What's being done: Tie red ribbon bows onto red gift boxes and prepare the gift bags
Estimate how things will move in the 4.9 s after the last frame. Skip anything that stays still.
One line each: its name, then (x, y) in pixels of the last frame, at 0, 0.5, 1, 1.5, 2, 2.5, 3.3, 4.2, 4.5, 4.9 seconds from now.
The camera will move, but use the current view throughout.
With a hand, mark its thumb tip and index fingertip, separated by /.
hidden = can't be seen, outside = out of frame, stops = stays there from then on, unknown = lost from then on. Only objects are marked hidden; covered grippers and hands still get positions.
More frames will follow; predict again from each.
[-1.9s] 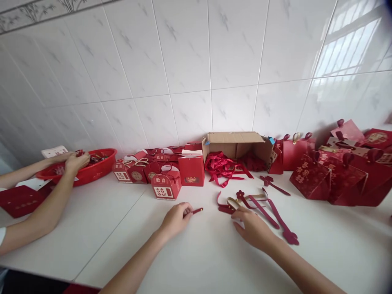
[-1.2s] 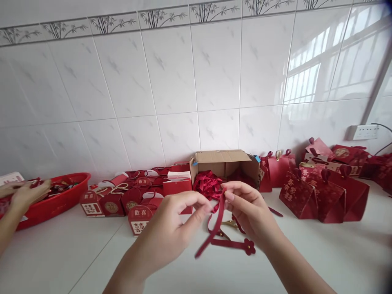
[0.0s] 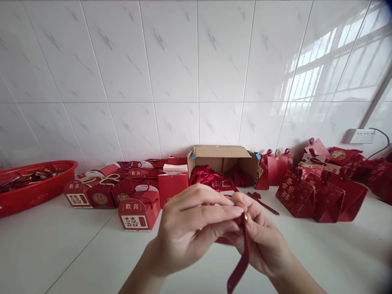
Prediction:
red strap with gold stud: (244, 253) (247, 248) (239, 248) (241, 242) (234, 233) (220, 197) (227, 214) (232, 196) (222, 197) (199, 202)
red gift bag with gold emblem: (173, 185) (173, 185) (173, 185) (173, 185) (184, 193) (202, 198) (223, 219) (237, 197) (238, 197) (237, 204)
left hand: (236, 224)/(247, 219) (221, 207)/(233, 206) (223, 201)/(233, 204) (169, 172)/(174, 165) (179, 182)/(174, 171) (193, 176)/(197, 170) (214, 197)/(220, 198) (240, 207)/(221, 168) (224, 196)/(211, 171) (191, 202)/(186, 212)
right hand: (245, 220)/(244, 216) (238, 213)/(231, 204) (238, 209)/(236, 194) (237, 197)/(239, 189) (232, 195)/(234, 188) (228, 190)/(228, 189) (234, 193)/(232, 191) (239, 188)/(250, 186) (242, 189)/(254, 188) (242, 207)/(255, 201)

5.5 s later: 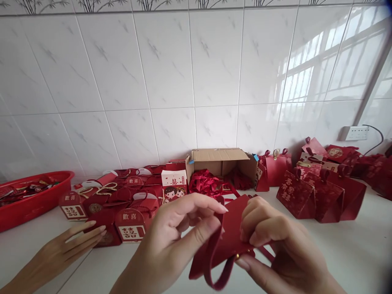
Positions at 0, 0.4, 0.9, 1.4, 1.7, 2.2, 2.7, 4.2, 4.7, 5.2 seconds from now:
red strap with gold stud: (209, 265) (211, 256) (217, 258) (217, 246) (222, 237) (219, 235) (221, 250) (263, 162) hidden hidden
red gift bag with gold emblem: (228, 233) (234, 223) (237, 217) (231, 210) (228, 199) (229, 198) (225, 204) (263, 202) (284, 196) (284, 196)
left hand: (215, 220)/(221, 214) (222, 227)/(236, 224) (228, 236)/(243, 235) (222, 226)/(239, 229) (219, 218)/(238, 220) (223, 222)/(239, 221) (222, 249)/(230, 231) unknown
right hand: (242, 253)/(256, 253) (247, 243)/(262, 243) (249, 237)/(266, 238) (242, 228)/(250, 221) (241, 217)/(232, 213) (249, 217)/(249, 229) (250, 221)/(259, 238) (265, 181)/(266, 174) (286, 181)/(306, 169) (252, 200)/(255, 200)

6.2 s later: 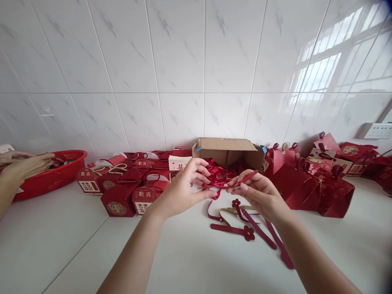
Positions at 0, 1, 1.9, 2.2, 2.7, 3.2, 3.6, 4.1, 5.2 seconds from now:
red strap with flower end: (242, 180) (220, 193) (232, 202) (236, 216) (232, 208) (270, 198) (300, 194) (260, 211) (260, 212)
cartoon couple gift bag: (178, 166) (178, 166) (178, 166) (178, 166) (178, 166) (189, 170) (196, 173) (248, 207) (251, 213)
left hand: (218, 194)/(210, 167) (218, 193)/(215, 199) (234, 214)/(225, 194) (232, 208)/(243, 205) (229, 200)/(233, 204) unknown
right hand: (242, 186)/(240, 185) (226, 199)/(225, 195) (235, 208)/(233, 202) (239, 216)/(236, 218) (236, 206)/(230, 208) (269, 197)/(271, 197) (290, 188)/(300, 187) (252, 211)/(254, 212) (260, 200)/(262, 185)

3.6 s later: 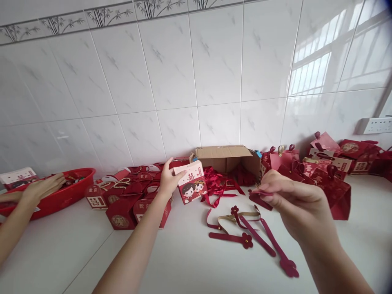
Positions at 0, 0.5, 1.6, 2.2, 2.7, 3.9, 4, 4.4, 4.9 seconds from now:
red strap with flower end: (260, 199) (228, 216) (231, 216) (229, 213) (234, 193) (217, 205) (211, 216) (218, 218) (217, 220)
cartoon couple gift bag: (192, 182) (219, 213) (218, 219) (220, 212) (217, 199) (227, 234) (229, 251) (222, 267) (214, 241)
left hand: (187, 170)/(175, 157) (201, 188)/(193, 182) (230, 222)/(221, 213) (234, 223)/(220, 188) (233, 210)/(237, 221) (193, 199)/(199, 203) (194, 204)/(197, 209) (204, 208)/(217, 206) (214, 211)/(217, 203)
right hand: (260, 193)/(261, 192) (226, 216)/(223, 217) (236, 206)/(233, 192) (229, 194)/(232, 200) (233, 193)/(234, 191) (229, 213)/(228, 209) (227, 227)/(226, 224) (231, 245)/(234, 243) (240, 233)/(229, 240)

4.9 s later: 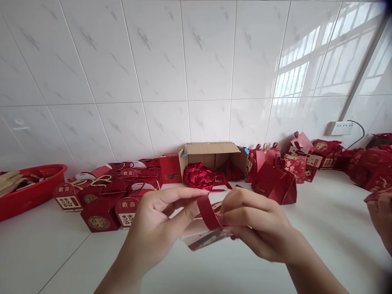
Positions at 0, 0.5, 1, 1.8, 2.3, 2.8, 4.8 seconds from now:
red strap with flower end: (208, 212) (206, 224) (208, 223) (214, 226) (202, 238) (207, 236) (293, 166)
cartoon couple gift bag: (207, 232) (219, 205) (222, 202) (214, 245) (211, 205) (215, 206) (281, 183)
left hand: (205, 203)/(208, 196) (211, 218)/(216, 207) (209, 218)/(218, 206) (210, 218)/(227, 221) (202, 223)/(210, 222) (199, 230)/(218, 209) (171, 199)/(145, 145)
right hand: (231, 224)/(220, 231) (234, 219)/(219, 233) (233, 217)/(218, 229) (223, 215)/(220, 213) (224, 222)/(218, 221) (234, 221)/(219, 222) (294, 172)/(293, 174)

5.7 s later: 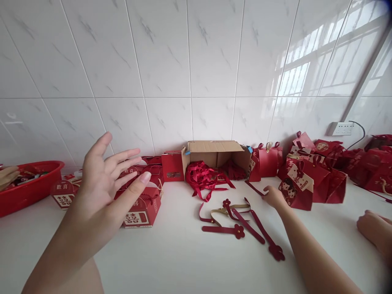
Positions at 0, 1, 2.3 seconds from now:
plain red strap: (256, 189) (227, 202) (219, 217)
left hand: (148, 174)/(113, 133) (228, 196)/(229, 192) (223, 196)/(226, 200)
right hand: (261, 193)/(263, 191) (235, 200)/(238, 207) (227, 206)/(230, 207)

